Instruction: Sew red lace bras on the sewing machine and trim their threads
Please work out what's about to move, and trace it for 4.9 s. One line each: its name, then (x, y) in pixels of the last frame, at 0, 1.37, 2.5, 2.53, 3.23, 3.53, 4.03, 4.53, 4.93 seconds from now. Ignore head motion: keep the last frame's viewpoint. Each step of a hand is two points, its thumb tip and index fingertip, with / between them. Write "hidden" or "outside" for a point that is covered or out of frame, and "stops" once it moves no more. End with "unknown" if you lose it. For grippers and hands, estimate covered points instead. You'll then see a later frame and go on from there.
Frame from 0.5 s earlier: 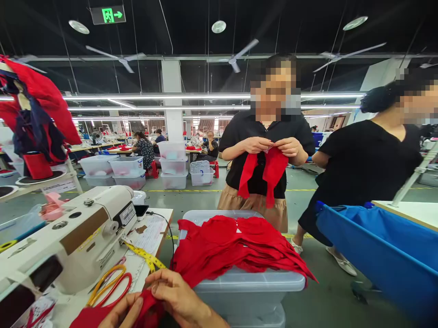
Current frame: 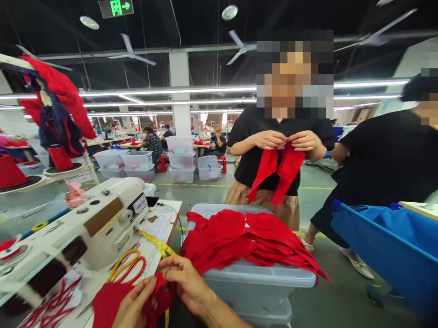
red bra piece: (147, 299) (157, 292) outside outside outside outside outside outside outside
right hand: (162, 273)/(162, 261) (161, 274)/(161, 260) outside/(102, 323) outside outside outside outside outside outside

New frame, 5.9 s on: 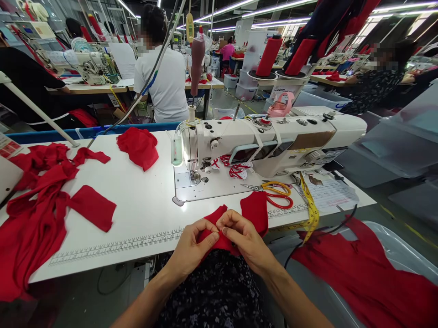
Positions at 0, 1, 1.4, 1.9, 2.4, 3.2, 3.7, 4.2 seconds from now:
red bra piece: (220, 232) (219, 233) (219, 234) (218, 233) (220, 235) (223, 231) (223, 232) (240, 239)
left hand: (221, 231)/(218, 239) (219, 231)/(217, 239) (216, 233)/(214, 237) (217, 232)/(215, 237) (221, 231)/(219, 236) (222, 236)/(212, 237) (217, 228)/(211, 237) (246, 233)/(239, 239)
right hand: (220, 227)/(224, 227) (220, 228)/(224, 234) (223, 226)/(221, 227) (219, 231)/(218, 233) (223, 228)/(222, 235) (229, 223)/(231, 230) (228, 224)/(229, 230) (246, 226)/(242, 235)

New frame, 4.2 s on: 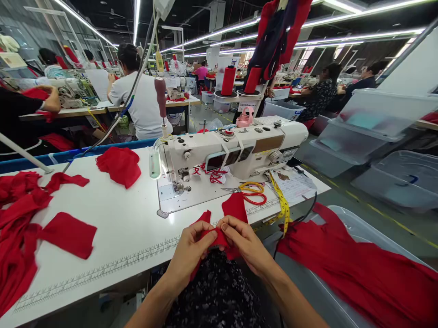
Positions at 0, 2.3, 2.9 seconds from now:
red bra piece: (218, 235) (206, 232) (224, 230)
left hand: (221, 228)/(218, 236) (209, 223)/(203, 227) (226, 223)/(221, 231)
right hand: (221, 222)/(220, 232) (204, 217)/(208, 227) (225, 221)/(225, 226)

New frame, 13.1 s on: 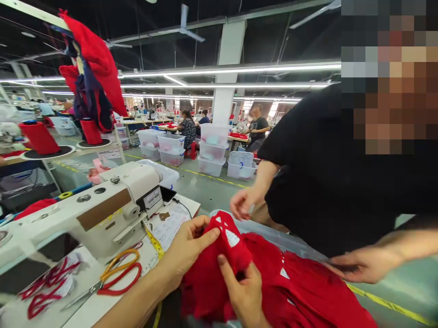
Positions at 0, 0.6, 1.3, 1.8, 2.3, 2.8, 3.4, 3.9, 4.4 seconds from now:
red bra piece with white lace: (220, 255) outside outside outside outside outside outside outside outside
left hand: (225, 227)/(222, 232) outside/(141, 324) outside outside outside (163, 327)/outside (169, 320)/(165, 319) (173, 316)/(168, 316) (183, 314)/(179, 314)
right hand: (221, 267)/(221, 254) (150, 320)/(161, 319) outside outside outside (157, 326)/(167, 325) (167, 316)/(175, 318) (172, 314)/(181, 316) (187, 316)/(186, 311)

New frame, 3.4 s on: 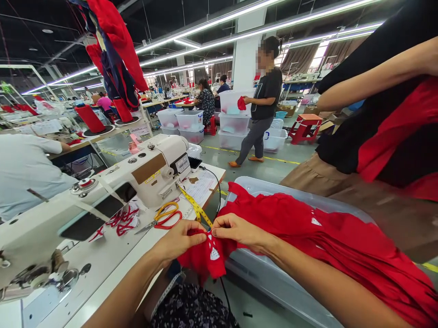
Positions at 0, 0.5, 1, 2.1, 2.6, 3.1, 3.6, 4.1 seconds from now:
red bra piece with white lace: (209, 254) (214, 253) (220, 252) (222, 255) (225, 248) (230, 250) (226, 253) (226, 257)
left hand: (212, 236)/(208, 238) (214, 235)/(210, 238) (222, 236)/(218, 238) (224, 238)/(218, 240) (230, 234)/(223, 233) (233, 236)/(225, 234) (227, 236)/(223, 235) (229, 246)/(225, 240)
right hand: (209, 233)/(215, 238) (213, 234)/(219, 238) (225, 236)/(223, 236) (225, 239)/(227, 240) (232, 233)/(230, 233) (234, 234)/(233, 234) (231, 236)/(230, 236) (229, 237)/(230, 237)

